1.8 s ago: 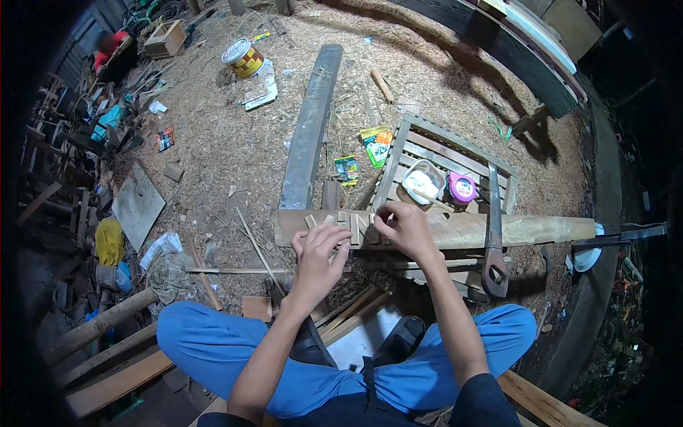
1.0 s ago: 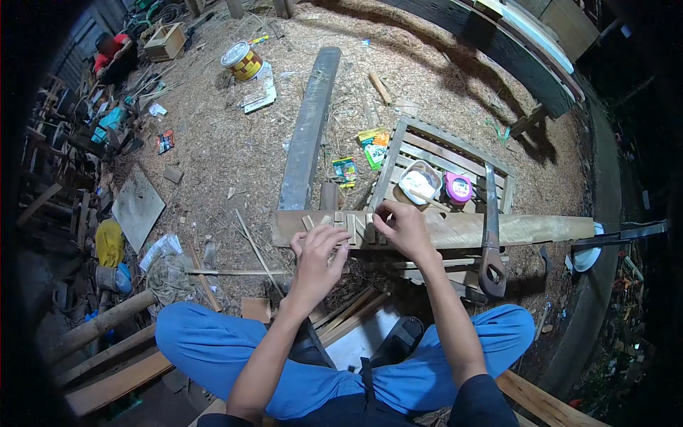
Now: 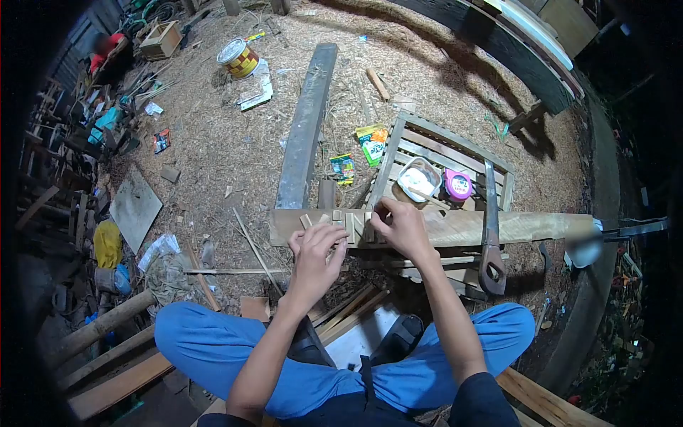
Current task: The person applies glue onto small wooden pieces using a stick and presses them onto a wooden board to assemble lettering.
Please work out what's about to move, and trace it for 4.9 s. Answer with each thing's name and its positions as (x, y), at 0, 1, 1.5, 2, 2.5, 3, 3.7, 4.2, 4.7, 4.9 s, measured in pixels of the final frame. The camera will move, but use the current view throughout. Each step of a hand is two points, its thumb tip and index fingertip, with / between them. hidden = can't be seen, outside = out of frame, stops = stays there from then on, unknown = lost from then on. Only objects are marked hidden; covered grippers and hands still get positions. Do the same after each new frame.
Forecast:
left hand: (346, 246)/(346, 235) (365, 242)/(367, 231) (374, 243)/(376, 231) (374, 244)/(378, 218) (374, 241)/(378, 214) (373, 243)/(376, 217) (374, 246)/(379, 219) (374, 245)/(378, 219) stops
right hand: (373, 214)/(379, 214) (413, 229)/(413, 221) (409, 243)/(410, 237) (402, 243)/(404, 237) (399, 254)/(403, 246) (399, 264)/(402, 256) (405, 249)/(408, 240) (395, 263)/(401, 255) (402, 255)/(408, 247) (401, 248)/(405, 241)

